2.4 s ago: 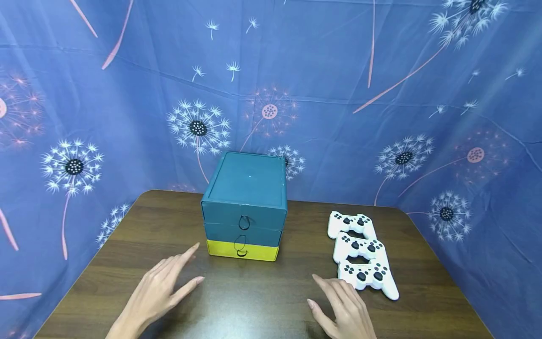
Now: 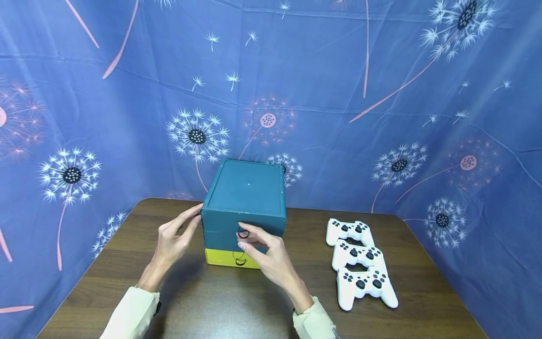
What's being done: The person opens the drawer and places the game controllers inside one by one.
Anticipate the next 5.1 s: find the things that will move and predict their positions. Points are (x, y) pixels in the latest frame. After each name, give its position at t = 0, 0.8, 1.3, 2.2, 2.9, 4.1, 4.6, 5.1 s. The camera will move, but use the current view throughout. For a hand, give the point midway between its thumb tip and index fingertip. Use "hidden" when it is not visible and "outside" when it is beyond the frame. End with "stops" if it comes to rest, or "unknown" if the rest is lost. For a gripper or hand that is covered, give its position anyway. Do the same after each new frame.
teal drawer with loop handle: (242, 223) (243, 223) (242, 225) (240, 234) (239, 241) (237, 255) (236, 261) (235, 267)
right hand: (243, 237) (240, 235) (240, 239) (238, 253) (237, 264) (235, 280) (234, 289) (233, 295)

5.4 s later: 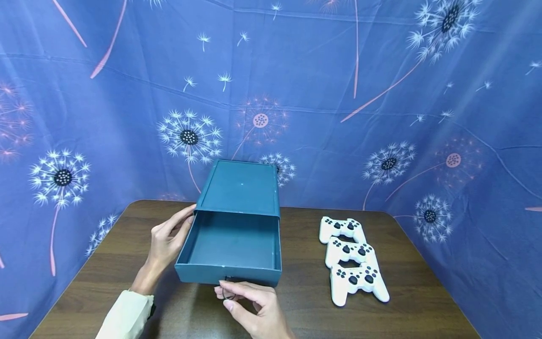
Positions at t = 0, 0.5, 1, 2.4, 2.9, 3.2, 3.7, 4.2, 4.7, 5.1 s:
right hand: (227, 297) (228, 300) (250, 310) (304, 289) (312, 282) (318, 276) (329, 267) (334, 263) (341, 256) (344, 253)

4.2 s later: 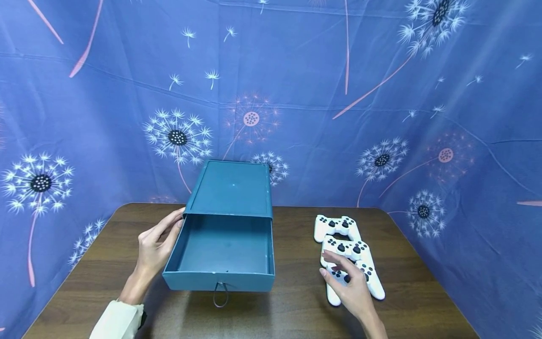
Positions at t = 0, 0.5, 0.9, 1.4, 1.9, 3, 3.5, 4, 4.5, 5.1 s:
right hand: (329, 263) (335, 255) (339, 252) (343, 247) (348, 243) (359, 235) stops

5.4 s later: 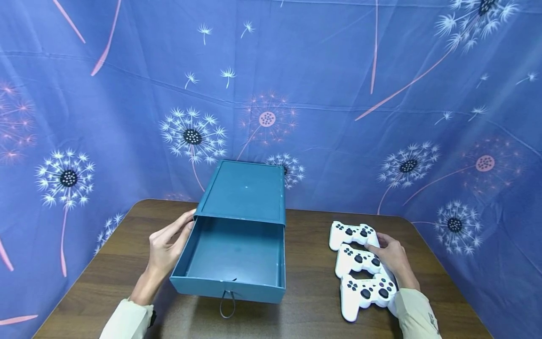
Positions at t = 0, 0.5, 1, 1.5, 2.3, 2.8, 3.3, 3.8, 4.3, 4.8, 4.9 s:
white game controller: (355, 234) (355, 233) (354, 232) (354, 231) (356, 228) (357, 227) (356, 231) (351, 240) (349, 242) (341, 242) (338, 242)
right hand: (380, 242) (380, 241) (382, 241) (382, 239) (384, 238) (388, 238) (388, 244) (382, 253) (383, 255) (375, 256) (373, 255)

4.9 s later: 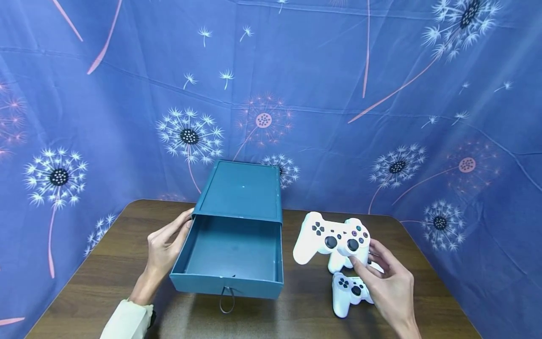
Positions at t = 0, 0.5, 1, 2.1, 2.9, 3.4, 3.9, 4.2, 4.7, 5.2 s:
white game controller: (335, 237) (319, 235) (298, 237) (258, 240) (246, 243) (243, 246) (240, 248) (237, 249) stops
right hand: (366, 251) (352, 247) (332, 248) (294, 246) (286, 247) (280, 251) (274, 253) (273, 256) (277, 258) (251, 312)

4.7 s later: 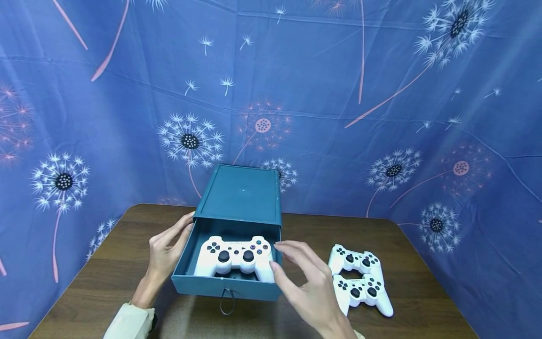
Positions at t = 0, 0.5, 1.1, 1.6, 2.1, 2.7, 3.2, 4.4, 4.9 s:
teal drawer with loop handle: (228, 282) (228, 282) (228, 282) (228, 281) (228, 281) (229, 274) (230, 267) (233, 250) (233, 247)
right hand: (276, 258) (251, 309) (231, 310) (221, 311) (222, 311) (224, 303) (224, 294) (225, 274) (229, 270)

